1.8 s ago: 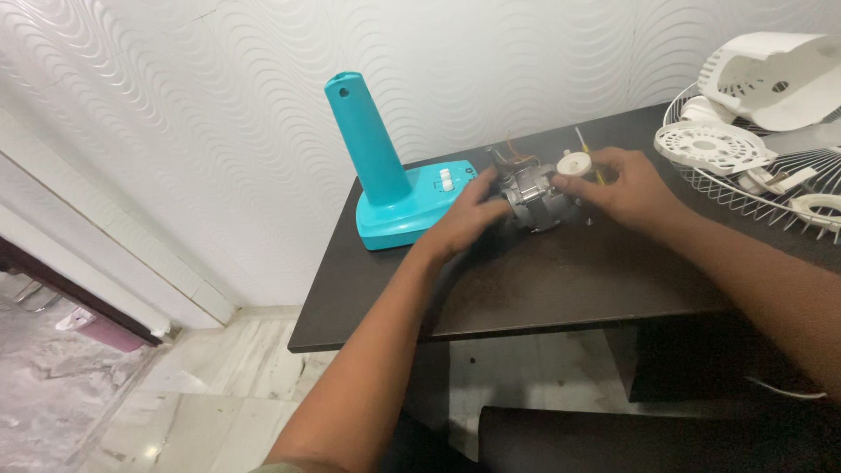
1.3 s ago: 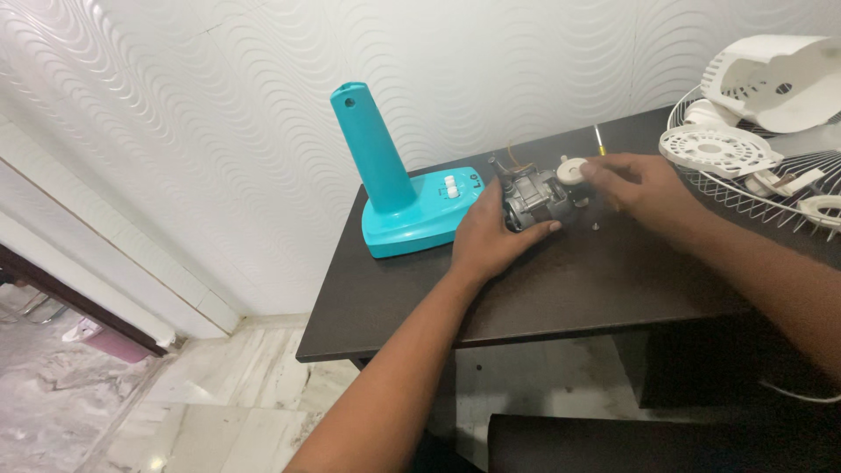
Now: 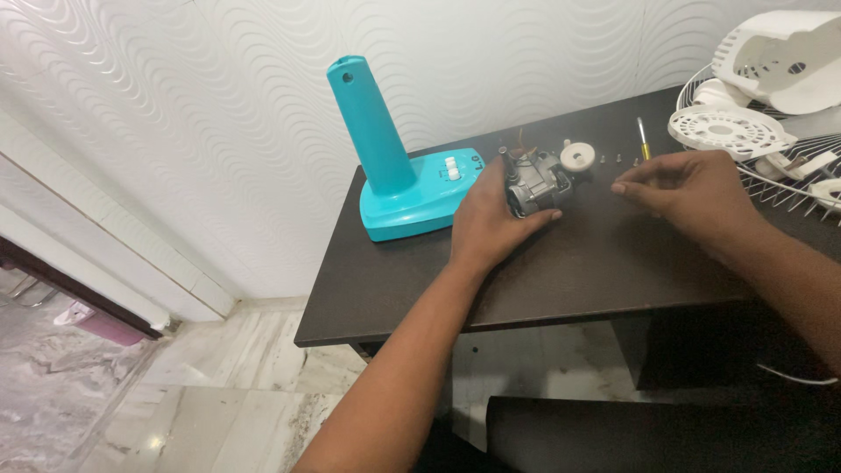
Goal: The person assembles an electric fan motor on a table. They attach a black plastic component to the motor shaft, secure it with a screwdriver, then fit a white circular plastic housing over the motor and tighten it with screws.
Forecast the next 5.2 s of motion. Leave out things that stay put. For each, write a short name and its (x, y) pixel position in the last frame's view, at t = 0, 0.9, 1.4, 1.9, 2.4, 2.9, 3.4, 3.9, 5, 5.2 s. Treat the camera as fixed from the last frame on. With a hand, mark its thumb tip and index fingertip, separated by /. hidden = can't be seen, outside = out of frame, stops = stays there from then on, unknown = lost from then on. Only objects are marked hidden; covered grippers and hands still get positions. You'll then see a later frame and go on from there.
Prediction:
yellow-handled screwdriver: (647, 152) (631, 102) (612, 95) (598, 103) (578, 120) (580, 115) (571, 120) (566, 122) (584, 105) (580, 107)
small metal screw: (614, 187) (602, 131) (585, 126) (578, 138) (575, 152) stops
right hand: (622, 193)/(627, 186) (614, 140)/(610, 132) (596, 135)/(592, 125) (591, 147)/(584, 136) (590, 151)/(578, 148) (591, 156)/(578, 147) (585, 159)/(580, 153) (580, 159)/(574, 153) (583, 155)/(578, 149) (587, 158)/(582, 149)

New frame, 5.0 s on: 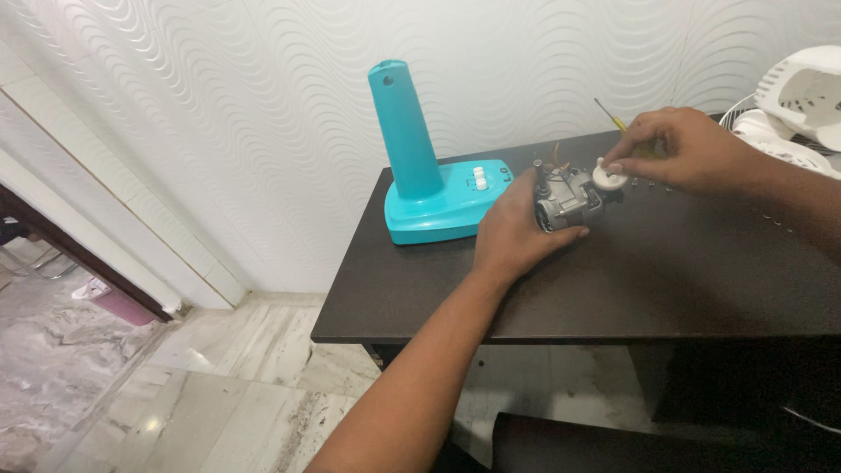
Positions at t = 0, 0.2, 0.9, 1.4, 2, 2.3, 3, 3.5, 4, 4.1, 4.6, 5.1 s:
yellow-handled screwdriver: (622, 126) (616, 127) (631, 138) (608, 135) (600, 135) (602, 132) (657, 129) (631, 113) (616, 120) stops
right hand: (617, 175)/(611, 169) (620, 179)/(615, 169) (632, 185)/(625, 172) (635, 179)/(612, 167) (618, 177)/(609, 169) (620, 175)/(616, 166) (649, 152)/(653, 130) (635, 110)/(634, 98) (614, 123)/(621, 110) (615, 122)/(620, 110) (605, 136)/(642, 124) (605, 103)/(601, 111)

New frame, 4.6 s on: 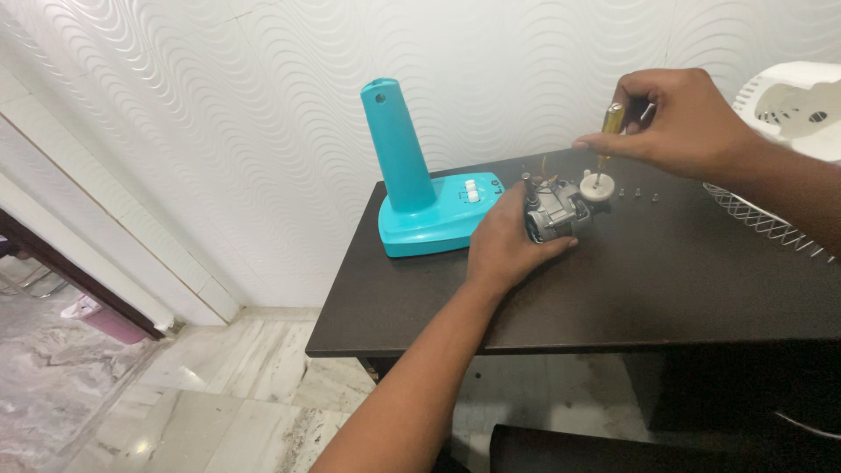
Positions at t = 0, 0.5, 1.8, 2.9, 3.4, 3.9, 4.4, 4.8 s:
yellow-handled screwdriver: (607, 138) (605, 135) (594, 135) (591, 144) stops
right hand: (593, 148)/(628, 137) (592, 117)/(588, 125) (584, 154)/(605, 117) (590, 118)/(582, 99) (579, 119)/(586, 107) (578, 121)/(581, 112) (582, 115)/(579, 103) (581, 116)/(578, 105)

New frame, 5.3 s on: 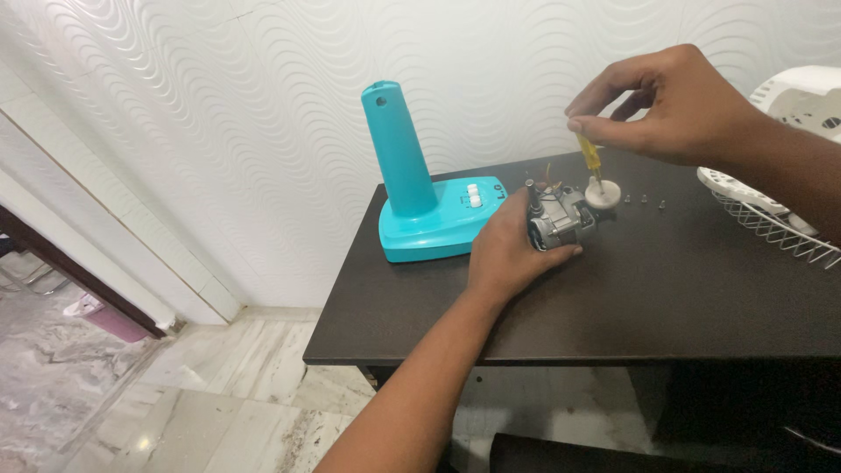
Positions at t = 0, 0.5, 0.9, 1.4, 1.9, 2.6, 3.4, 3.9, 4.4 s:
metal fan motor with white disc: (559, 217) (559, 217) (558, 216) (561, 216) (560, 216) (564, 217) (578, 231) stops
yellow-handled screwdriver: (591, 155) (594, 152) (596, 151) (596, 156) (593, 155) (645, 168) (658, 231) (650, 231) (647, 232)
small metal screw: (602, 193) (603, 193) (602, 193) (604, 192) (603, 192) (610, 199) (621, 230) stops
left hand: (578, 252)/(542, 188) (578, 251)/(539, 191) (578, 251)/(541, 189) (579, 250)/(536, 185) (578, 251)/(543, 188) (575, 253)/(544, 188) (562, 263)/(579, 202) (555, 254)/(580, 201) (556, 245)/(578, 199)
right hand: (582, 129)/(583, 116) (588, 125)/(582, 114) (592, 130)/(593, 115) (595, 157)/(582, 143) (583, 165)/(600, 144) (645, 190)/(649, 170) (660, 247)/(672, 239) (655, 239)/(674, 230) (650, 235)/(664, 233)

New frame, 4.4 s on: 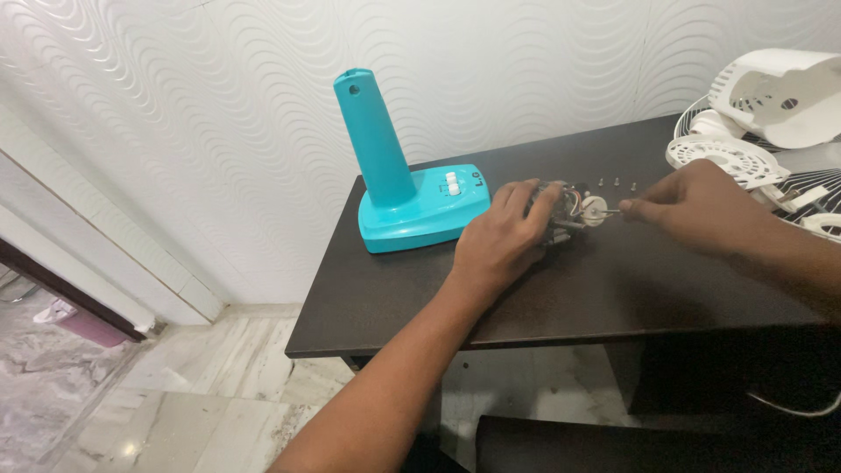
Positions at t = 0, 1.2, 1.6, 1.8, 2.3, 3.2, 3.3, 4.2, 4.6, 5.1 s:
metal fan motor with white disc: (556, 214) (581, 219) (566, 213) (552, 210) (542, 204) (537, 208) (537, 209) (540, 210) (544, 213) (549, 209)
yellow-handled screwdriver: (623, 210) (627, 175) (630, 174) (621, 185) (636, 175) (629, 181) (629, 186) (631, 182) (615, 195) (623, 182)
left hand: (536, 227)/(554, 180) (564, 254)/(578, 185) (563, 252)/(559, 179) (557, 249)/(548, 176) (562, 237)/(532, 179) (526, 191)/(525, 210) (526, 194)/(524, 209) (537, 205)/(521, 196) (562, 243)/(530, 183) (568, 237)/(537, 181)
right hand: (625, 213)/(639, 211) (625, 150)/(597, 172) (615, 202)/(604, 183) (613, 204)/(605, 188) (621, 198)/(610, 186) (603, 220)/(587, 160) (604, 221)/(587, 168) (608, 223)/(594, 176) (606, 224)/(606, 200) (638, 188)/(625, 190)

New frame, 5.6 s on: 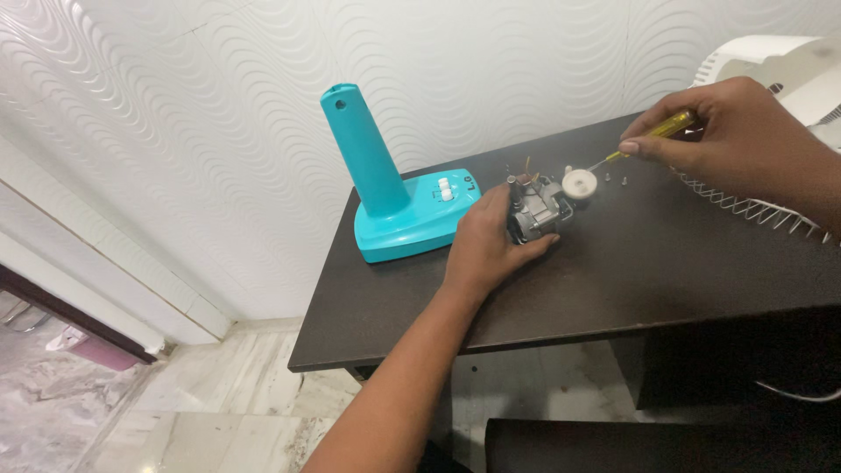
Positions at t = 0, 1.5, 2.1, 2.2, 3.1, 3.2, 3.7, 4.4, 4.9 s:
metal fan motor with white disc: (540, 206) (545, 212) (543, 207) (544, 207) (524, 200) (527, 205) (526, 203) (517, 201) (493, 188)
yellow-handled screwdriver: (635, 145) (614, 177) (631, 183) (635, 180) (601, 184) (600, 187) (598, 184) (616, 173) (581, 187)
left hand: (554, 239)/(529, 178) (544, 253)/(536, 178) (544, 247)/(525, 179) (547, 246)/(523, 179) (528, 207)/(501, 176) (529, 212)/(505, 178) (524, 206)/(507, 184) (510, 196)/(499, 181) (469, 180)/(477, 189)
right hand: (632, 155)/(641, 147) (603, 187)/(612, 179) (623, 187)/(617, 181) (637, 188)/(624, 175) (582, 211)/(581, 190) (584, 213)/(581, 191) (580, 220)/(587, 192) (606, 202)/(595, 189) (576, 236)/(572, 203)

